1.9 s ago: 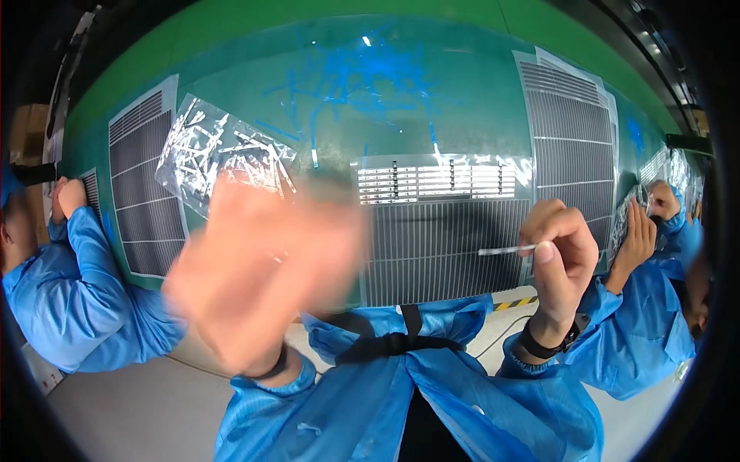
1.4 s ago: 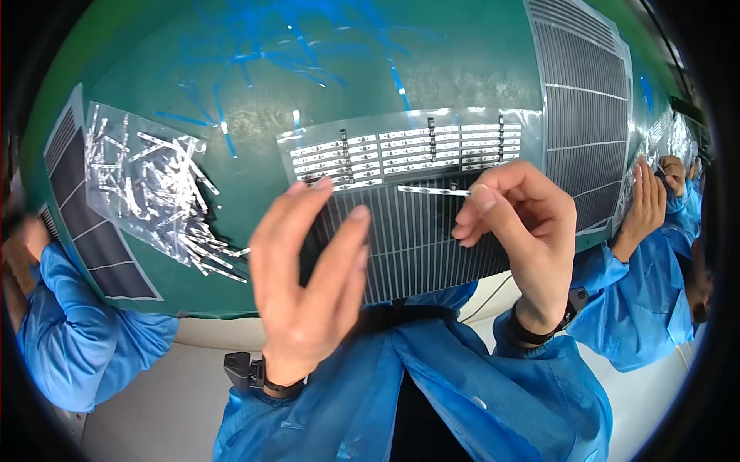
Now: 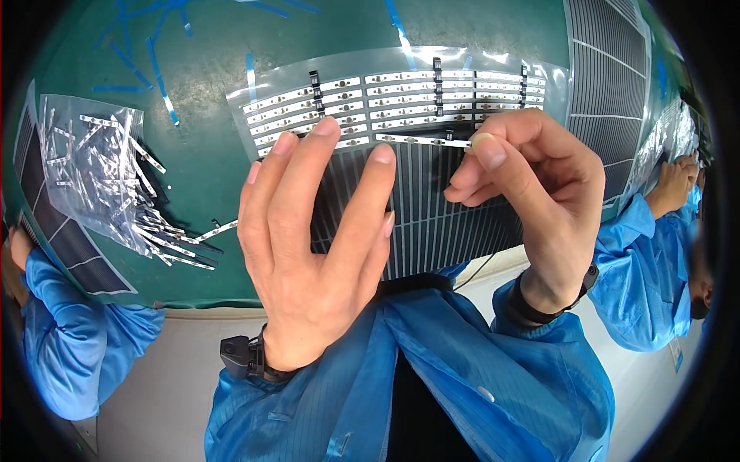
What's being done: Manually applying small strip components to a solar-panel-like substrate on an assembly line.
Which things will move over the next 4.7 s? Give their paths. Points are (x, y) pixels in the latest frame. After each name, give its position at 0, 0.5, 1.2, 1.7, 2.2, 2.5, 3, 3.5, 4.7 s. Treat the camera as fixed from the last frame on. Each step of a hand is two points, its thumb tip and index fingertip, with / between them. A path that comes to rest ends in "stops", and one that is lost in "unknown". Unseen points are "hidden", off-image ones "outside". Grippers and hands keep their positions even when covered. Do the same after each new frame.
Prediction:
striped dark sheet with rows of white strips: (410, 196) (410, 196) (410, 196) (410, 196) (410, 196) (410, 196) (410, 196) (410, 196) (445, 259)
thin white component strip: (423, 140) (420, 139) (413, 129) (401, 128) hidden hidden hidden hidden hidden
left hand: (363, 217)/(378, 157) (365, 215)/(377, 157) (380, 211)/(388, 143) (431, 197)/(432, 136) (419, 259)/(375, 189) (426, 225)/(374, 153) (425, 218)/(397, 156) (317, 284)/(315, 262) (377, 259)/(358, 201)
right hand: (492, 133)/(471, 139) (487, 135)/(467, 134) (473, 133)/(463, 129) (546, 141)/(544, 163) (444, 194)/(502, 122) (446, 170)/(504, 100) outside unknown

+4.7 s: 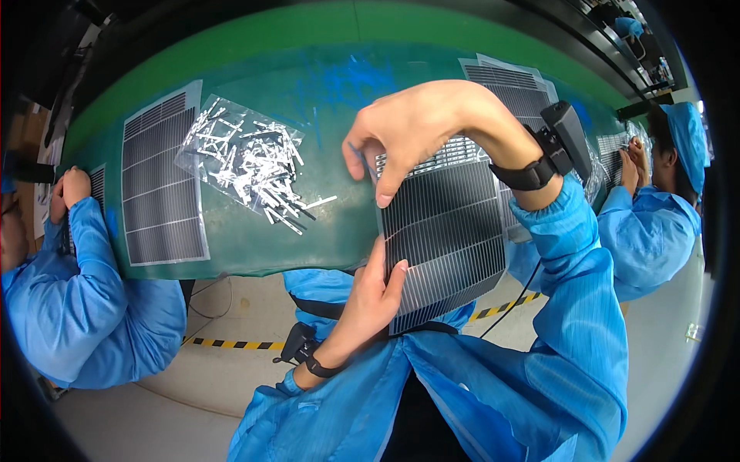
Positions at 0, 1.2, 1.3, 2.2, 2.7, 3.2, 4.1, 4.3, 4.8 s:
striped dark sheet with rows of white strips: (443, 231) (443, 234) (443, 234) (447, 223) (454, 252) (395, 281) (412, 285) (417, 279) (417, 279)
left hand: (403, 263)/(390, 226) (403, 269)/(399, 240) (403, 269)/(399, 239) (404, 269)/(396, 238) (408, 296)/(406, 263) (363, 331)/(364, 318) (373, 328)/(380, 312) (377, 323)/(380, 316) (379, 319)/(384, 310)
right hand: (387, 201)/(374, 175) (373, 160)/(353, 136) (376, 173)/(353, 147) (345, 118)/(355, 114) (388, 85)/(394, 47) (289, 107)/(313, 66) (280, 95)/(303, 60) (326, 23)/(315, 38) outside

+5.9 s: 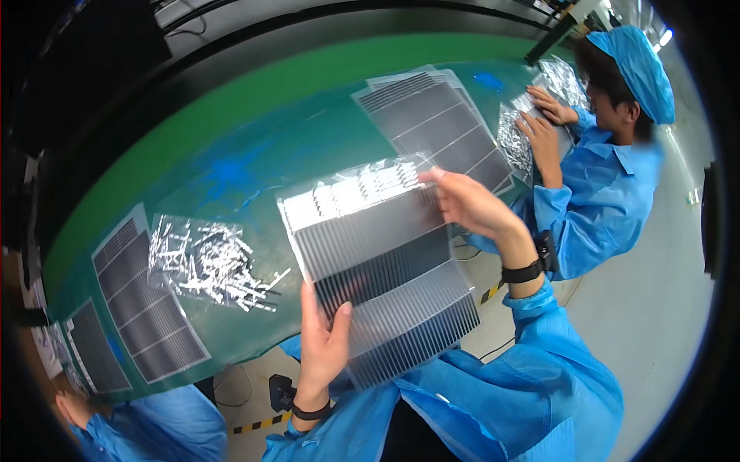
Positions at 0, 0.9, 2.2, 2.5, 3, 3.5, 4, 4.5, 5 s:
striped dark sheet with rows of white strips: (376, 268) (375, 237) (383, 207) (377, 221) (372, 204) (359, 214) (348, 199) (371, 205) (371, 205)
stack of striped dark sheets: (434, 127) (434, 127) (434, 127) (434, 127) (434, 127) (443, 122) (491, 100) (576, 35) hidden
left hand: (352, 308)/(315, 263) (332, 268)/(293, 220) (292, 213)/(257, 192) (349, 280)/(332, 246) (398, 313)/(374, 259) (435, 251)/(435, 219) (419, 229)/(418, 194) (438, 237)/(441, 210) (433, 243)/(432, 211)
right hand: (437, 167)/(415, 185) (434, 149)/(415, 134) (484, 191)/(488, 174) (479, 215)/(478, 200) (468, 182)/(448, 182) (449, 111)/(478, 89) (500, 55)/(497, 44) (623, 43)/(614, 28) unknown

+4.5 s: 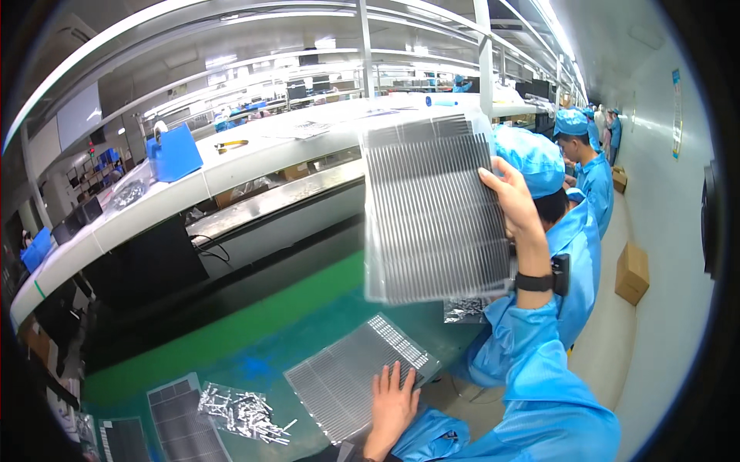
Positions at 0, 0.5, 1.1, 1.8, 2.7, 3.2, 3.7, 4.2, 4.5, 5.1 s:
stack of striped dark sheets: (434, 208) (353, 91) (358, 109) hidden hidden hidden hidden hidden hidden hidden
thin white component strip: (289, 425) (289, 425) (289, 425) (289, 425) (289, 425) (289, 425) (289, 425) (300, 422) (324, 411) (330, 394)
left hand: (417, 390)/(412, 371) (416, 396)/(406, 374) (413, 384)/(413, 363) (416, 385)/(406, 360) outside/(118, 446) unknown
right hand: (475, 173)/(469, 164) (395, 101)/(393, 98) (303, 137)/(299, 129) (313, 193)/(302, 177) (373, 417)/(346, 400) (360, 425)/(335, 406) (318, 419)/(309, 409) (326, 417)/(321, 415) (332, 409)/(324, 403) (374, 398)/(361, 378)

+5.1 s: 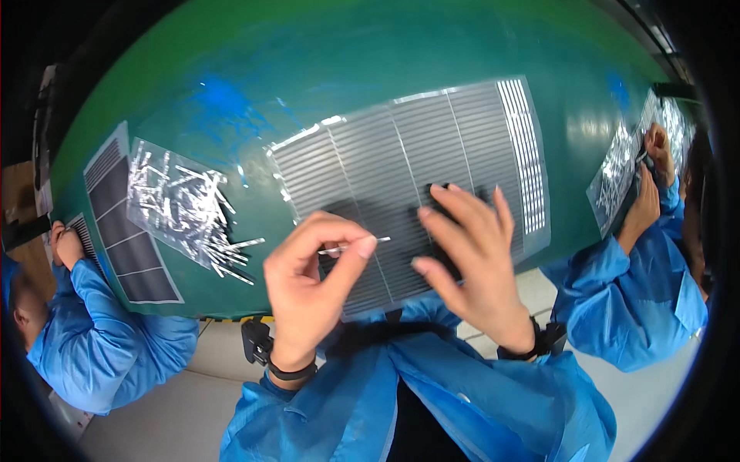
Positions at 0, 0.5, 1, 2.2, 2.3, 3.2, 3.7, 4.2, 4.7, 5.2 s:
striped dark sheet with rows of white strips: (410, 191) (390, 198) stops
thin white component strip: (353, 245) (347, 258) (364, 285) (362, 291) (355, 288) (302, 148) (300, 152) (300, 149) (293, 150) (300, 149)
left hand: (369, 244)/(363, 237) (365, 259)/(362, 249) (363, 287)/(361, 274) (355, 288)/(358, 281) (351, 293)/(354, 281) (312, 222)/(295, 182) (319, 217)/(301, 178) (320, 214)/(299, 175) (316, 218)/(295, 178) (337, 212)/(298, 165)
right hand: (422, 266)/(424, 218) (401, 261)/(396, 253) (395, 274)/(392, 268) (392, 287)/(395, 274) (388, 277)/(394, 267) (347, 129)/(350, 132) (343, 126)/(346, 139) (342, 125)/(344, 136) (333, 129)/(339, 139) (332, 139)/(338, 143)

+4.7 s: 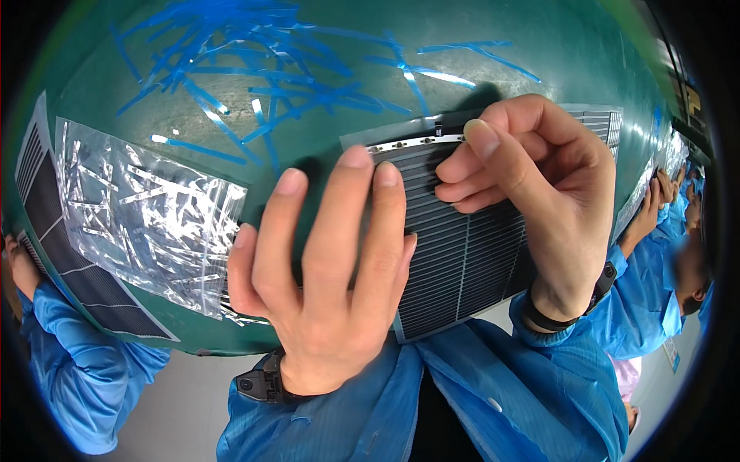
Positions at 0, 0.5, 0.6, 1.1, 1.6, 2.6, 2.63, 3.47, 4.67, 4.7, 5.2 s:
thin white component strip: (283, 288) (283, 288) (283, 288) (283, 288) (284, 284) (417, 343) (418, 343) (559, 365) (395, 122) (396, 122) (415, 126)
left hand: (401, 237)/(378, 177) (433, 231)/(387, 156) (437, 227)/(391, 148) (427, 201)/(456, 137) (208, 362)/(185, 348) (398, 325)/(396, 325) (398, 324)/(396, 325) (380, 423)/(373, 442) (377, 224)/(376, 172) (377, 224)/(376, 172) (396, 222)/(379, 175)
right hand: (486, 120)/(469, 129) (465, 130)/(462, 134) (467, 126)/(461, 134) (556, 180)/(553, 169) (331, 269)/(324, 266) (455, 327)/(455, 312) (457, 326)/(456, 311) (578, 310)/(587, 299) (470, 103)/(453, 117) (469, 104)/(453, 118) (465, 121)/(457, 127)

